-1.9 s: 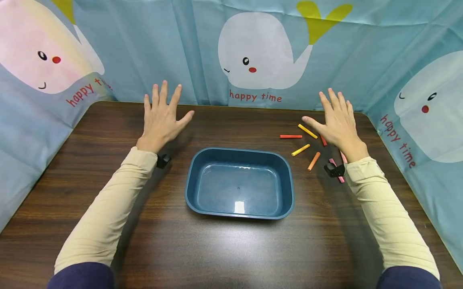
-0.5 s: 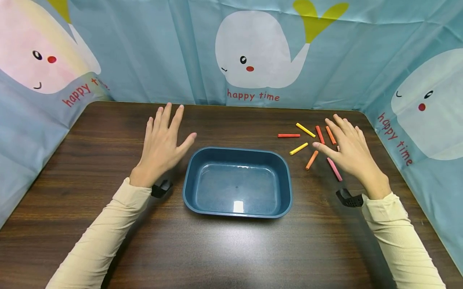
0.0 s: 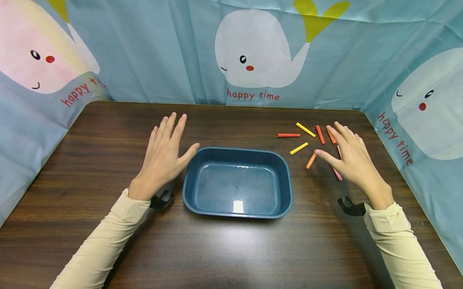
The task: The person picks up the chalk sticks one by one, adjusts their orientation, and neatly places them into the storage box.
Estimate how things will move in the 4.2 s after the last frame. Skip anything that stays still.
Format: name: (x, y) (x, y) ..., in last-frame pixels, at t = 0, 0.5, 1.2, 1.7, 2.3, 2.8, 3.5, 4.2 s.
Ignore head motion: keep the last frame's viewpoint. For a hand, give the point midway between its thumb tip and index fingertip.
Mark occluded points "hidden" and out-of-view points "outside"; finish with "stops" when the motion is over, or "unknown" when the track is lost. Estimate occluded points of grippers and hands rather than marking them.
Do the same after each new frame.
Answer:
bright pink chalk stick: (336, 172) (336, 172) (336, 172) (336, 172) (336, 172) (332, 166) (331, 165) (325, 163)
left hand: (186, 130) (191, 139) (205, 153) stops
right hand: (320, 139) (323, 146) (326, 152) (326, 158) (328, 163) (328, 167) (331, 168) (325, 166)

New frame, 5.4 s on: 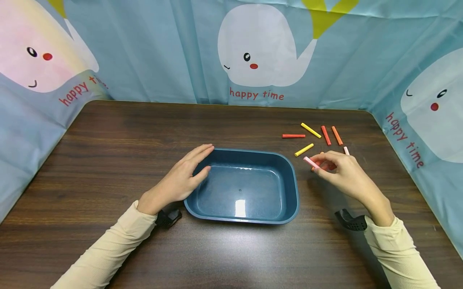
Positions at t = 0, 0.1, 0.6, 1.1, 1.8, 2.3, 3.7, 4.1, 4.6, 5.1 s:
bright pink chalk stick: (314, 165) (312, 164) (301, 160) (285, 160) (266, 161) (263, 161) (231, 166) (224, 171) (218, 177) (215, 183)
right hand: (310, 167) (308, 166) (296, 161) (280, 161) (260, 163) (256, 163) (225, 168) (218, 174) (212, 179) (207, 185)

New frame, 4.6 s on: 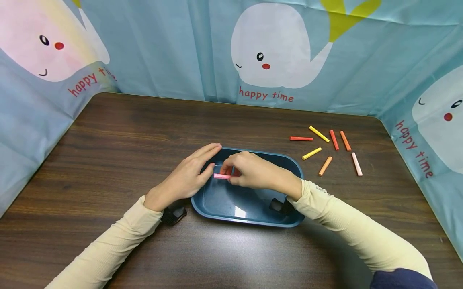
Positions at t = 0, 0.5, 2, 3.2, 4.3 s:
bright pink chalk stick: (226, 177) (223, 183) (211, 186) stops
right hand: (221, 179) (215, 184) (209, 185) (242, 163) (295, 145)

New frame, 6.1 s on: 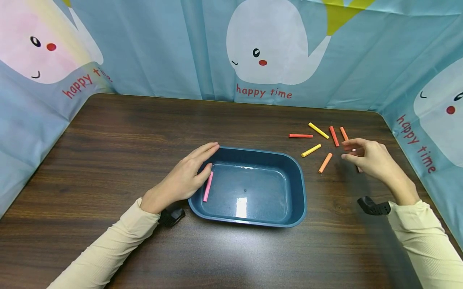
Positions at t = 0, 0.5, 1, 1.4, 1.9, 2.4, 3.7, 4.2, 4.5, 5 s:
pale pink chalk stick: (358, 168) (358, 168) (359, 161) (358, 158) (355, 157) (348, 155) (327, 153) (315, 155) (303, 157) (281, 160)
right hand: (340, 150) (348, 153) (355, 155) (356, 156) (350, 154) (345, 151) (324, 147) (311, 149) (297, 151) (275, 155)

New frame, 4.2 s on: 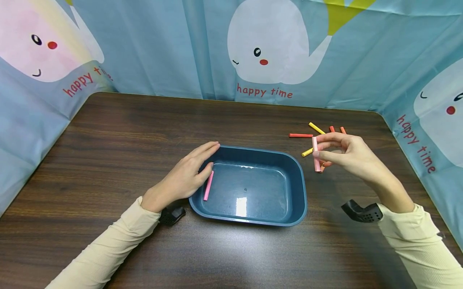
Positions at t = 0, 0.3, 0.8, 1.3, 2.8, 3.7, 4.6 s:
pale pink chalk stick: (316, 154) (304, 156) (283, 159) (263, 164) (233, 171) (223, 182) (215, 186)
right hand: (312, 149) (298, 151) (275, 154) (256, 159) (225, 166) (216, 177) (210, 179)

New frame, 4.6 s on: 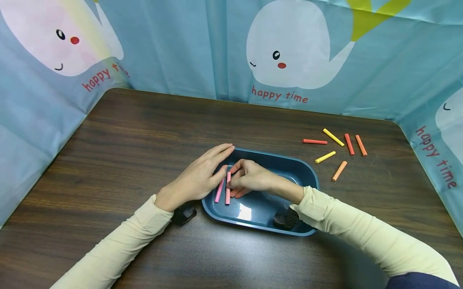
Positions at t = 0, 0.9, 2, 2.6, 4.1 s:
right hand: (223, 180) (227, 179) (247, 170) (256, 166) (318, 162)

